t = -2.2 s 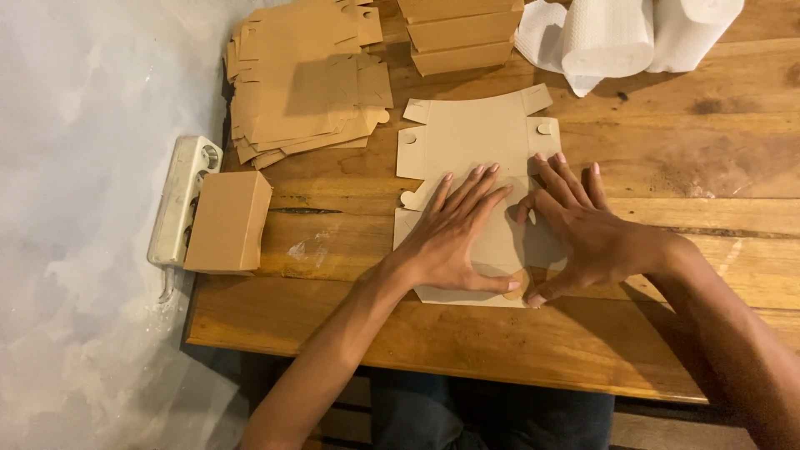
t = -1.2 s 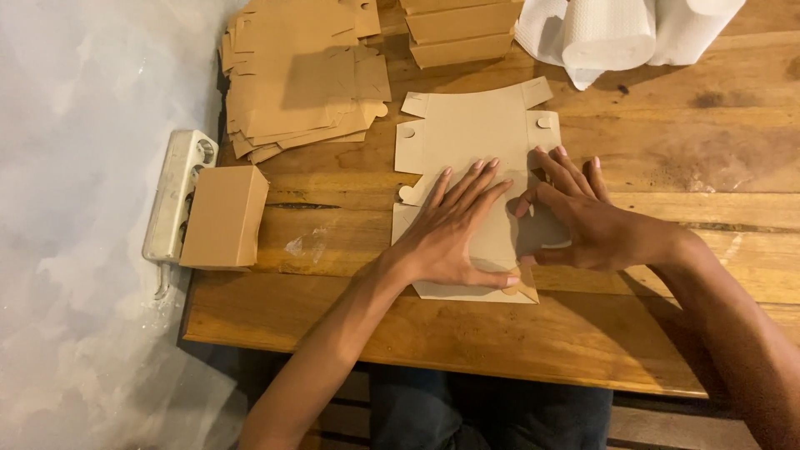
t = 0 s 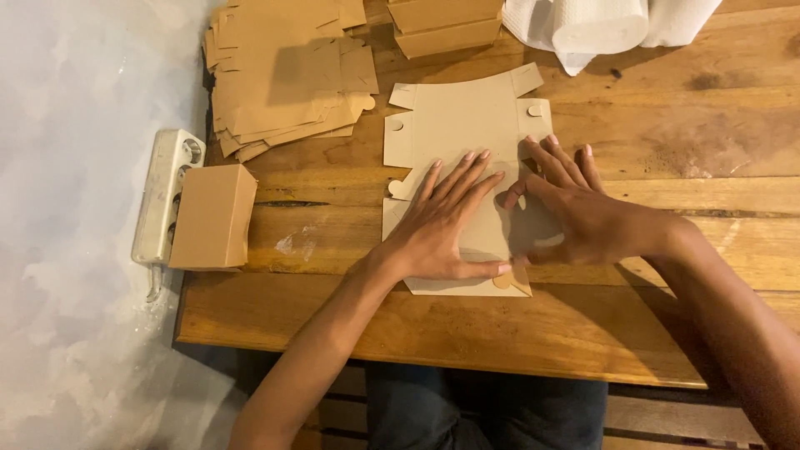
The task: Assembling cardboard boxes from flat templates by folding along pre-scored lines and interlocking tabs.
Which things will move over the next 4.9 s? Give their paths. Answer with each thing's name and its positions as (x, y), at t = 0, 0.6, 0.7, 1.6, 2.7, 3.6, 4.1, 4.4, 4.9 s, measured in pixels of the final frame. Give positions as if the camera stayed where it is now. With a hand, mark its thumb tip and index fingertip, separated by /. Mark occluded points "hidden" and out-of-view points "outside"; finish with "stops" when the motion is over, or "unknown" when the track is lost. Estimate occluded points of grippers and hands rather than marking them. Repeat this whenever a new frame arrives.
left hand: (508, 271)/(504, 172) (508, 272)/(504, 172) (507, 272)/(505, 173) (509, 272)/(505, 171) (507, 273)/(505, 173) (404, 260)/(391, 258) (423, 314)/(398, 271) (432, 325)/(414, 276) (465, 331)/(462, 294)
right hand: (528, 263)/(510, 215) (520, 287)/(519, 216) (518, 273)/(515, 214) (517, 301)/(506, 187) (522, 300)/(505, 205) (526, 291)/(512, 188) (525, 260)/(513, 193) (531, 280)/(512, 181) (491, 293)/(463, 236)

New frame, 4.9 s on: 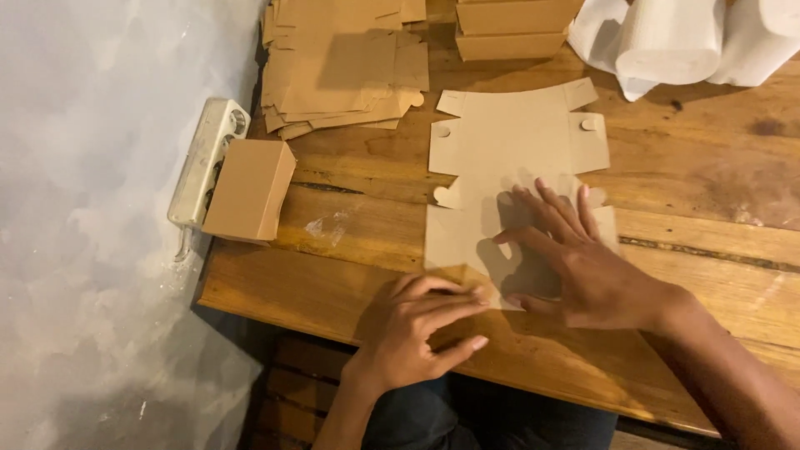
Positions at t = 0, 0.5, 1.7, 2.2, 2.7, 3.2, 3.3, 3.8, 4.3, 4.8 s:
left hand: (483, 341)/(484, 304) (471, 281)/(471, 261) (478, 315)/(504, 169) (485, 295)/(505, 170) (486, 286)/(505, 170) (483, 309)/(505, 170) (486, 302)/(506, 171) (486, 287)/(507, 170) (485, 316)/(507, 170) (489, 289)/(510, 171)
right hand: (511, 307)/(492, 246) (507, 296)/(484, 243) (491, 307)/(495, 205) (494, 267)/(490, 202) (498, 280)/(485, 212) (494, 296)/(481, 212) stops

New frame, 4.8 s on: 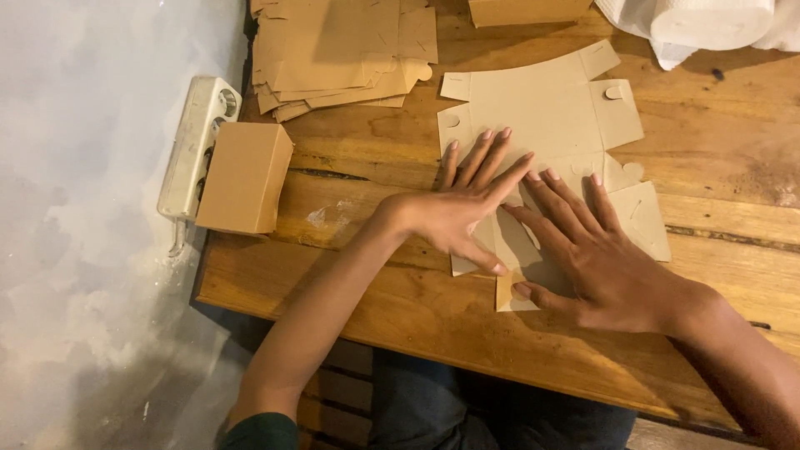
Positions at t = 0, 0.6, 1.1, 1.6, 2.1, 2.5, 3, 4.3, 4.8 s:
left hand: (508, 281)/(531, 153) (503, 303)/(535, 157) (506, 278)/(536, 155) (505, 302)/(533, 154) (492, 290)/(530, 278) (503, 279)/(494, 269) (548, 250)/(509, 257) (640, 297)/(600, 233) (634, 299)/(606, 224)
right hand: (517, 294)/(503, 198) (517, 294)/(504, 195) (517, 295)/(503, 198) (528, 287)/(506, 205) (634, 283)/(606, 278) (664, 253)/(655, 247) (616, 245)/(645, 236) (617, 214)/(651, 171) (623, 233)/(658, 190)

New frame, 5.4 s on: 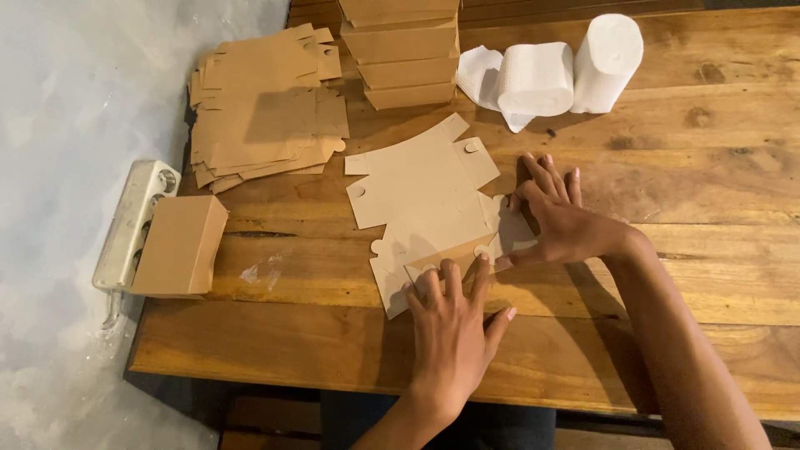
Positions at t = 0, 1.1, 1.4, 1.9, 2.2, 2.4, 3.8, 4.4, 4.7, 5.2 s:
left hand: (513, 307)/(481, 253) (514, 308)/(482, 254) (514, 308)/(481, 254) (508, 311)/(473, 252) (428, 302)/(420, 261) (422, 288)/(421, 253) (424, 289)/(415, 242) (410, 271)/(414, 241) (420, 283)/(414, 240) (412, 271)/(415, 240)
right hand: (503, 268)/(521, 221) (500, 267)/(521, 221) (499, 240)/(522, 221) (499, 269)/(517, 222) (488, 239)/(499, 201) (458, 256)/(440, 244) (461, 261)/(431, 274) stops

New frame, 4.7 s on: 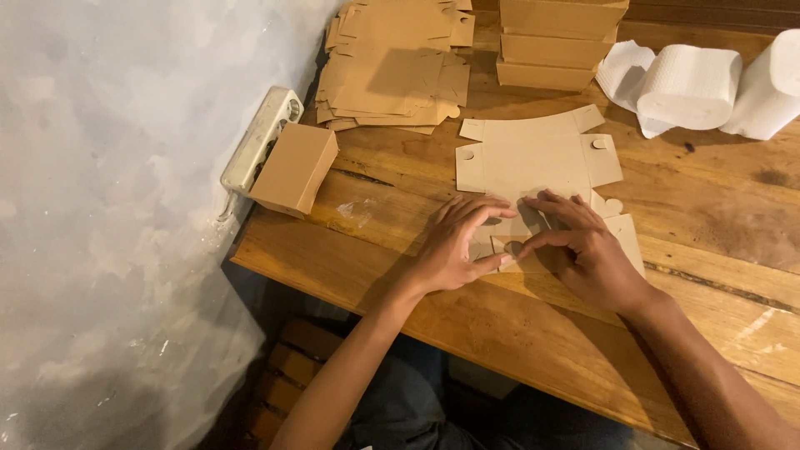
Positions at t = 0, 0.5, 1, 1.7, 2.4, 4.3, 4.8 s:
flat die-cut cardboard box template: (541, 191) (542, 192) (542, 191) (541, 193) (541, 192) (548, 210) (531, 244)
left hand: (505, 260)/(512, 217) (499, 248)/(512, 218) (510, 264)/(515, 216) (502, 248)/(511, 215) (498, 242)/(511, 217) (545, 330)/(541, 253) (604, 314)/(578, 264)

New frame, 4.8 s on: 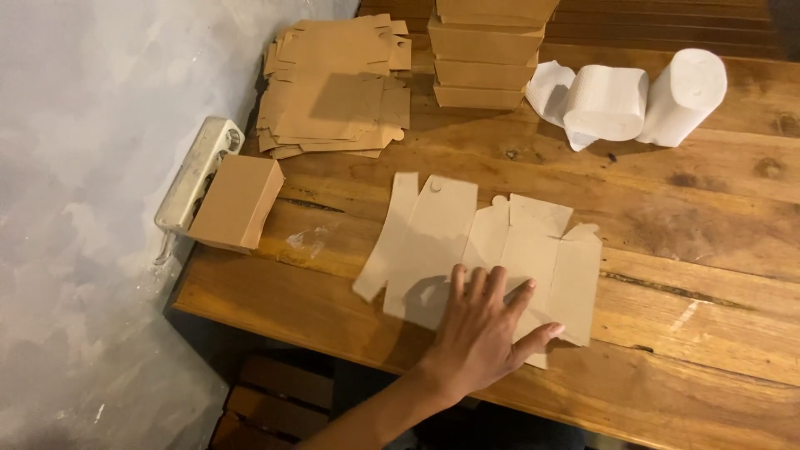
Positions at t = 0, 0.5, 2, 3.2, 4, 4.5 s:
flat die-cut cardboard box template: (485, 265) (480, 284) (473, 267) (454, 263) stops
left hand: (557, 331)/(531, 279) (583, 316)/(565, 220) (469, 323)/(488, 203) (465, 307)/(490, 207) (468, 307)/(482, 243) (469, 302)/(482, 242)

